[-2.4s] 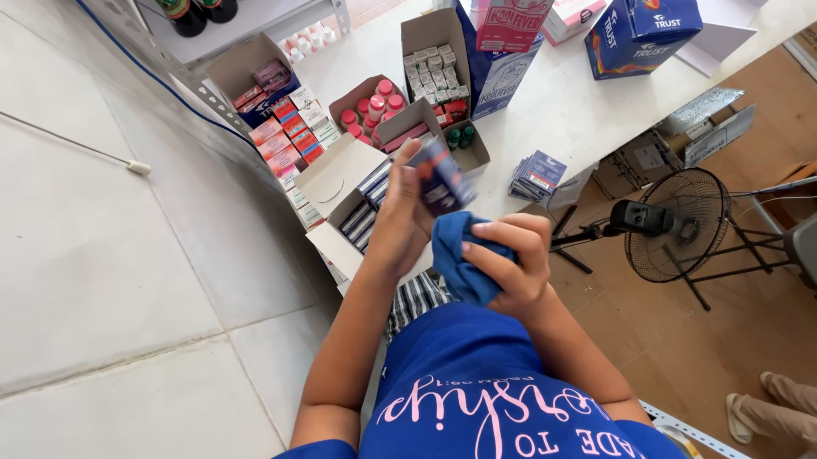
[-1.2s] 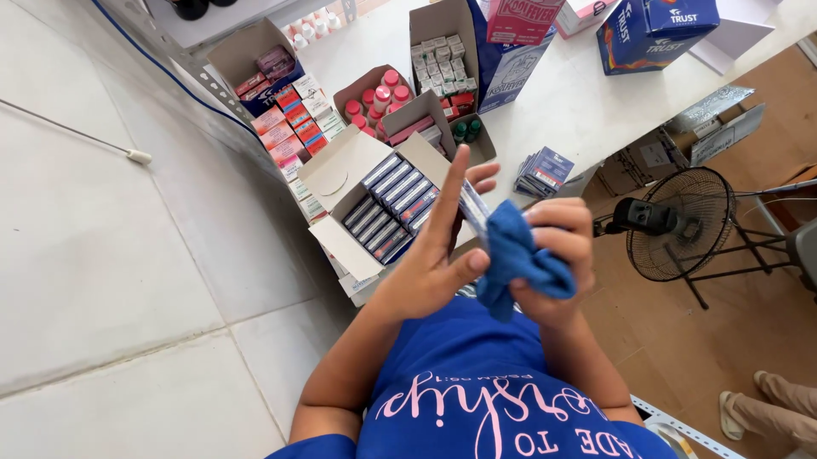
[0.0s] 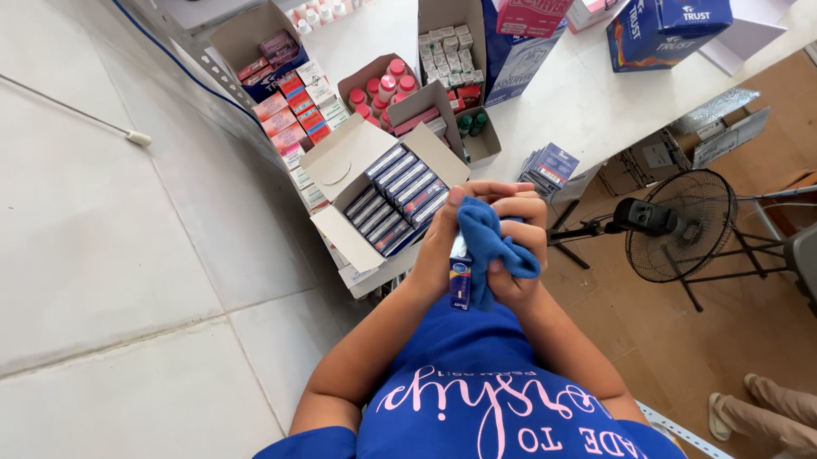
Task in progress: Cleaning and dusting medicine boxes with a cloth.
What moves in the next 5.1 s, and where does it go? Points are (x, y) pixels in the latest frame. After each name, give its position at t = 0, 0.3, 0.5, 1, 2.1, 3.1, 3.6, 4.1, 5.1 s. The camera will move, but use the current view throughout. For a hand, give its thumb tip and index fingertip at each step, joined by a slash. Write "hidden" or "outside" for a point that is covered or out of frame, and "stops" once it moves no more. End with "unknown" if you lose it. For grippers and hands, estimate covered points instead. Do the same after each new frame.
blue cloth: (489, 249) (494, 201) (476, 218) (432, 245) (415, 239) stops
small blue Trust box: (461, 270) (473, 247) (411, 183) (406, 179) (368, 180) (358, 184) (364, 176) (358, 172) (369, 184)
left hand: (449, 187)/(508, 191) (467, 177)/(476, 175) (378, 135)/(396, 133) (410, 215)/(384, 158) (364, 197)/(342, 180) (353, 202)/(330, 185) (362, 192)/(338, 178) (362, 187)/(333, 174) (359, 202)/(339, 174)
right hand: (493, 265)/(500, 231) (488, 218)/(504, 194) (473, 226)/(482, 191) (428, 251)/(424, 185) (419, 251)/(396, 218) stops

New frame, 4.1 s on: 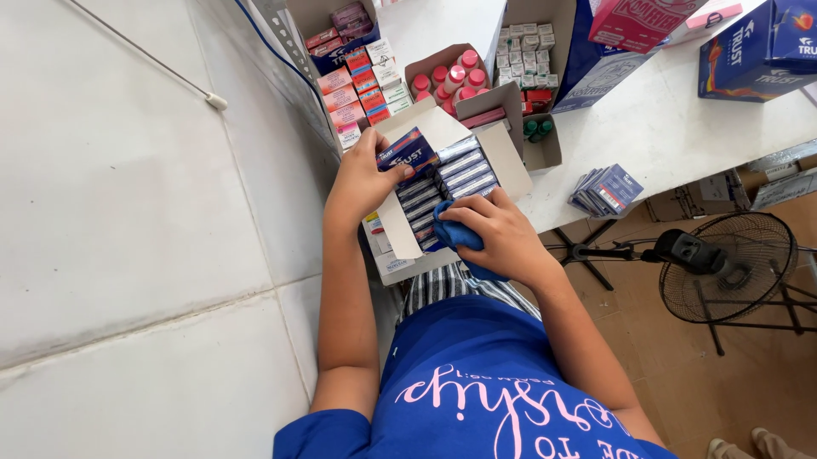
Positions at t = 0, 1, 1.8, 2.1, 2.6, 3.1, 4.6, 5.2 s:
blue cloth: (458, 232) (459, 232) (701, 206) (696, 227) (630, 220) (574, 240) (465, 339) (435, 386)
small blue Trust box: (406, 154) (412, 168) (400, 177) stops
stack of small blue boxes: (606, 191) (606, 191) (606, 191) (606, 191) (602, 186) (551, 198) hidden hidden
small blue Trust box: hidden hidden hidden hidden hidden hidden (484, 303) (369, 426)
left hand: (412, 170)/(385, 152) (401, 184)/(387, 153) (533, 199)/(526, 154) (638, 197)/(629, 171) (608, 179)/(594, 173) (552, 195)/(534, 179) (422, 397)/(454, 263) outside/(370, 367)
right hand: (460, 248)/(442, 218) (461, 246)/(442, 215) (693, 196)/(726, 166) (715, 210)/(730, 199) (636, 192)/(626, 198) (569, 208)/(563, 210) (433, 385)/(442, 338) (430, 418)/(415, 343)

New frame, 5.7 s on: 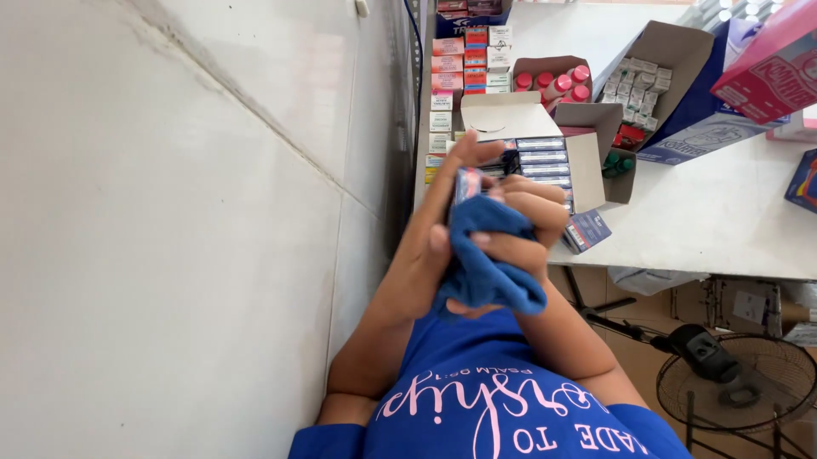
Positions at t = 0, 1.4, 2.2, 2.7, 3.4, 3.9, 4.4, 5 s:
blue cloth: (490, 259) (498, 271) (545, 226) outside (532, 221) (571, 242) (488, 242) (533, 203)
small blue Trust box: (467, 191) (453, 251) (490, 244) (495, 228) (483, 236) (491, 232) (516, 190) (477, 212)
left hand: (443, 223)/(467, 134) (411, 219)/(531, 177) (492, 291)/(521, 179) (507, 269)/(512, 169) (494, 273)/(515, 147) (462, 218)/(507, 158) (454, 187)/(527, 161) (457, 205)/(499, 176)
right hand: (440, 305)/(482, 239) (466, 246)/(494, 263) (508, 240)/(567, 217) (504, 303)/(571, 277) (497, 236)/(507, 194) (539, 271)/(559, 207) (459, 216)/(475, 235) (505, 207)/(528, 178)

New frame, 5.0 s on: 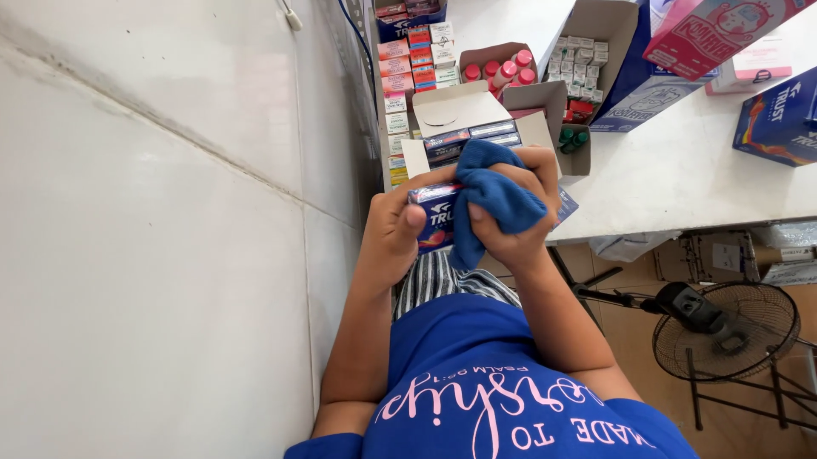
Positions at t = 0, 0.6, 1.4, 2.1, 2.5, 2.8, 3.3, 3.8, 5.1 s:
blue cloth: (493, 198) (558, 214) (517, 229) (606, 197) (584, 168) (580, 182) (594, 208) (649, 183) (506, 185)
small blue Trust box: (437, 215) (460, 215) (449, 251) (561, 224) (546, 223) (531, 212) (555, 166) (492, 94) (471, 132)
left hand: (413, 212)/(455, 176) (417, 187)/(458, 168) (423, 261)/(480, 216) (550, 206)/(598, 179) (571, 206)/(562, 158) (566, 192)/(556, 153) (545, 144)/(562, 128) (493, 101)/(494, 70) (463, 145)/(470, 120)
right hand: (466, 206)/(484, 173) (522, 204)/(557, 190) (482, 246)/(511, 205) (585, 198)/(618, 173) (568, 190)/(574, 150) (558, 208)/(571, 164) (531, 206)/(607, 192) (605, 173)/(670, 157) (494, 200)/(499, 163)

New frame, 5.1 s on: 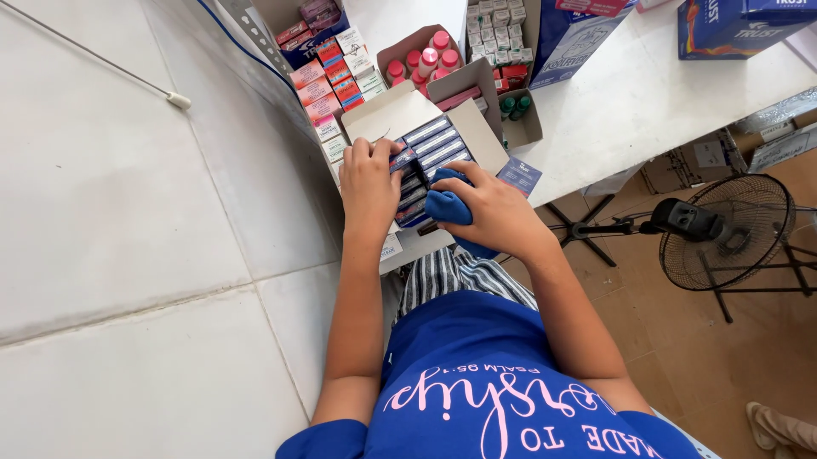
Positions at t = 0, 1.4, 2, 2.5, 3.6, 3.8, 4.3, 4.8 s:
blue cloth: (451, 208) (702, 136) (553, 194) (546, 211) (528, 272) (591, 238) (521, 246) (581, 241)
small blue Trust box: hidden (561, 164) (508, 195) (498, 225) (521, 250) (540, 282) (495, 221) (505, 247)
left hand: (398, 174)/(395, 149) (569, 185)/(578, 132) (502, 191)/(521, 149) (480, 201)/(523, 153) (495, 277)/(540, 169) (550, 294)/(565, 202) (487, 255)/(504, 144) (467, 239)/(510, 216)
right hand: (444, 227)/(435, 189) (654, 139)/(778, 103) (535, 235)/(557, 192) (497, 240)/(544, 217) (483, 298)/(548, 291) (546, 263)/(610, 238) (488, 282)/(535, 236) (541, 274)/(571, 206)

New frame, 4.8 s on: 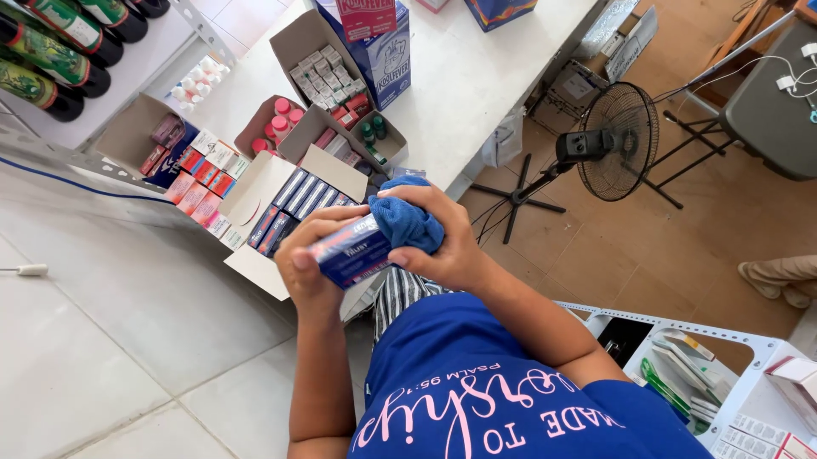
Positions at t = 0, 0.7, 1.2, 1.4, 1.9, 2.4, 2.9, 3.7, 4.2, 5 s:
blue cloth: (408, 218) (392, 236) (426, 277) (388, 265) (480, 234) (389, 267) (405, 282) (385, 223) (401, 231) (350, 219)
small blue Trust box: (354, 251) (385, 289) (339, 230) (366, 197) (401, 227) (356, 248) (368, 242) (326, 277) (340, 243) (286, 250)
left hand: (300, 260)/(358, 223) (350, 220)/(372, 236) (273, 220)/(309, 207) (338, 212)/(334, 185) (381, 255)/(359, 203) (298, 277)/(356, 188) (347, 261)/(371, 201) (300, 299)/(328, 185) (301, 248)/(316, 203) (296, 259)/(294, 210)
right hand: (389, 259)/(389, 194) (393, 271)/(375, 222) (415, 332)/(416, 264) (375, 295)/(371, 275) (448, 220)/(482, 246) (365, 316)/(382, 299) (403, 321)/(401, 269) (397, 265)/(381, 199) (413, 245)/(375, 214) (360, 220)/(349, 188)

